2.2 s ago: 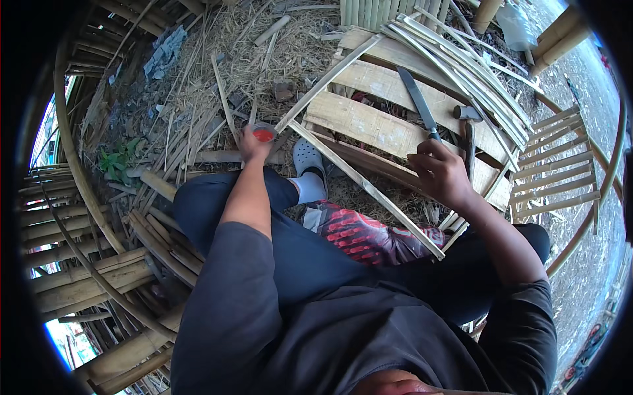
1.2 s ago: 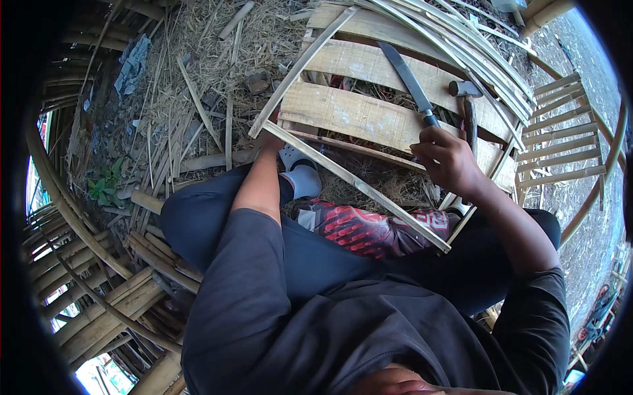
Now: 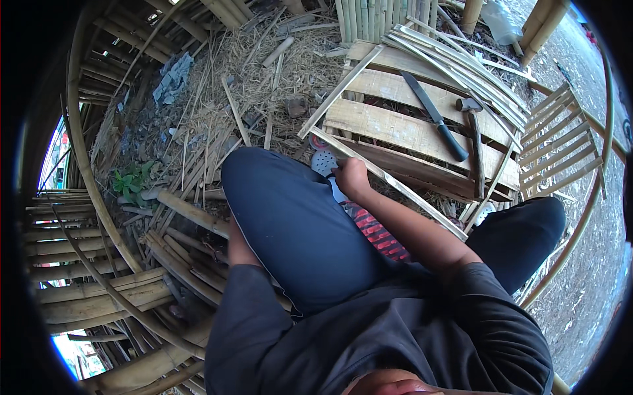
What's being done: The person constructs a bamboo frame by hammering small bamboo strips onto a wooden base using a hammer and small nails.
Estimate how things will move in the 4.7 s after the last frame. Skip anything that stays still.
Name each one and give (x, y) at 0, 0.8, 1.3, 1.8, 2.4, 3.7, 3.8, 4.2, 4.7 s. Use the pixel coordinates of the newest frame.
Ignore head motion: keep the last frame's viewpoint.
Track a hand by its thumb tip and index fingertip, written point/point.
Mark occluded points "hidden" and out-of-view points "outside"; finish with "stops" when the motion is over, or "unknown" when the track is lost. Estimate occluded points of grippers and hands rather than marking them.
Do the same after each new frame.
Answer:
rectangular bamboo strip frame: (392, 181) (392, 181) (392, 181) (392, 181) (392, 181) (379, 201) (380, 201) (386, 200) (388, 198)
left hand: (274, 163)/(283, 159) (273, 196)/(270, 192) (270, 196)/(268, 193) (254, 180)/(256, 175) (357, 75)/(367, 51) (332, 106)/(323, 93) (324, 106)/(322, 95) (319, 102)/(321, 95) (318, 97)/(317, 90)
right hand: (336, 169)/(337, 168) (327, 184)/(330, 169) (322, 175)/(324, 164) (328, 184)/(331, 169) (387, 152)/(380, 145) (497, 173)/(522, 149) (497, 172)/(520, 144) (502, 169)/(523, 140) (503, 166)/(523, 136)

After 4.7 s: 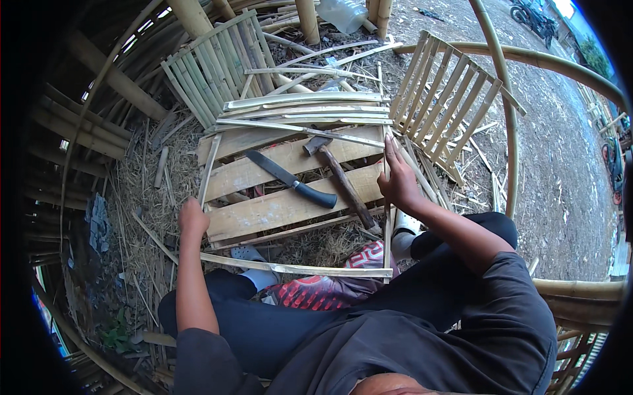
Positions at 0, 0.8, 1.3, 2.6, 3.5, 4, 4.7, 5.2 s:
black-handled knife: (291, 181) (291, 181) (290, 180) (434, 98) hidden hidden hidden hidden
wooden-handled hammer: (343, 180) (343, 180) (343, 180) (343, 180) (342, 177) (346, 170) (381, 149) (379, 150)
left hand: (199, 212)/(195, 206) (264, 203)/(258, 176) (300, 224)/(307, 197) (262, 213)/(264, 204) (221, 193)/(218, 190) (221, 200)/(218, 199) (219, 202)/(217, 203) (213, 197)/(210, 198)
right hand: (388, 173)/(390, 134) (345, 179)/(338, 170) (315, 227)/(317, 211) (421, 104)/(427, 106) (341, 175)/(360, 169) (334, 177)/(351, 183) (380, 165)/(393, 165) (388, 169)/(391, 166)

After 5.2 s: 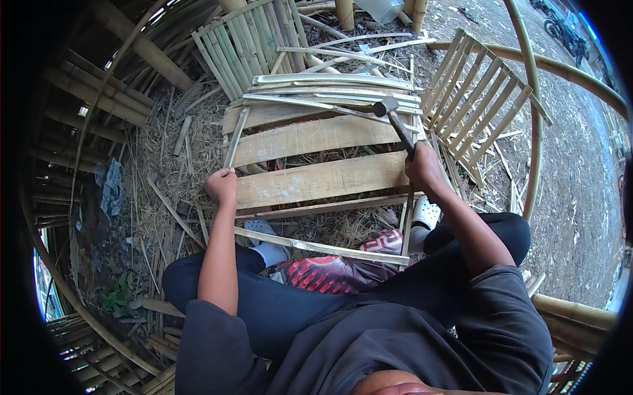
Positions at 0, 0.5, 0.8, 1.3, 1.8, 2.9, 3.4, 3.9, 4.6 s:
rectangular bamboo strip frame: (316, 247) (316, 250) (333, 246) (375, 251) (381, 251) (334, 255) stops
wooden-handled hammer: (405, 138) (407, 131) (427, 117) (432, 122) (428, 125) (403, 121) (395, 131) (383, 147) (354, 178)
left hand: (231, 169)/(228, 169) (219, 164)/(218, 165) (228, 173)/(228, 172) (279, 216)/(279, 216) (279, 203)/(279, 201) (232, 185)/(233, 183) (239, 188)/(238, 186) (239, 190)/(237, 190) (281, 176)/(278, 175)
right hand: (411, 159)/(414, 156) (410, 154)/(414, 150) (424, 135)/(427, 133) (430, 129)/(435, 128) (430, 130)/(431, 128) (408, 136)/(412, 134) (404, 144)/(412, 141) (381, 154)/(397, 150) (368, 125)/(371, 114)

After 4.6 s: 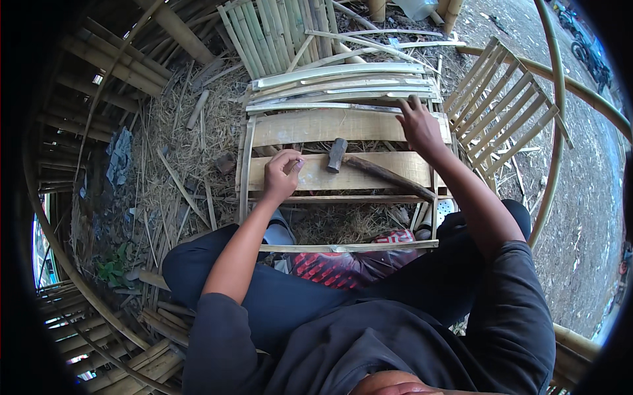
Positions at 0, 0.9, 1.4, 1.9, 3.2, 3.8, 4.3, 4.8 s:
wooden-handled hammer: (377, 172) (377, 172) (373, 167) (471, 124) (493, 135) (493, 138) (491, 138) (487, 136)
left hand: (301, 161)/(298, 159) (303, 158)/(299, 157) (303, 156)/(300, 154) (366, 127)/(366, 124) (405, 108)/(412, 105) (404, 108)/(414, 103) (406, 112)/(417, 109) (409, 111)/(418, 108)
right hand: (396, 120)/(401, 109) (407, 108)/(405, 99) (366, 173)/(379, 162) (471, 110)/(463, 136) (492, 120)/(483, 136) (491, 122)/(481, 136) stops

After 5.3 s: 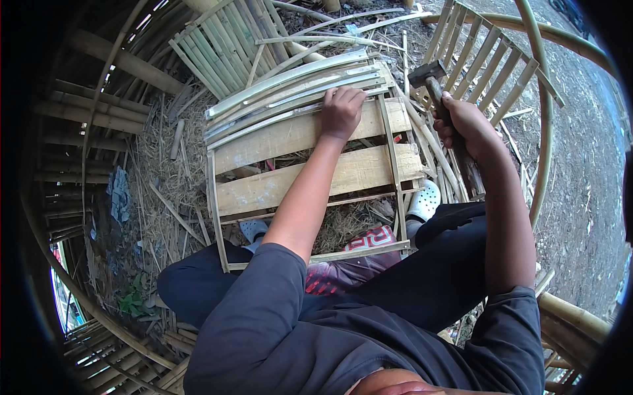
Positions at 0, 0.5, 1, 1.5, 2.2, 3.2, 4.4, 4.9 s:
wooden-handled hammer: (445, 115) (443, 116) (439, 113) (431, 110) (422, 105) (412, 100) (404, 97) (403, 97)
left hand: (361, 100)/(365, 95) (357, 97)/(361, 95) (376, 85)/(372, 81) stops
right hand: (442, 93)/(434, 116) (443, 93)/(435, 116) (438, 95)/(434, 120) (424, 98)/(426, 122) (406, 99)/(419, 119) (398, 100)/(414, 117) (392, 100)/(408, 112) (392, 101)/(409, 113)

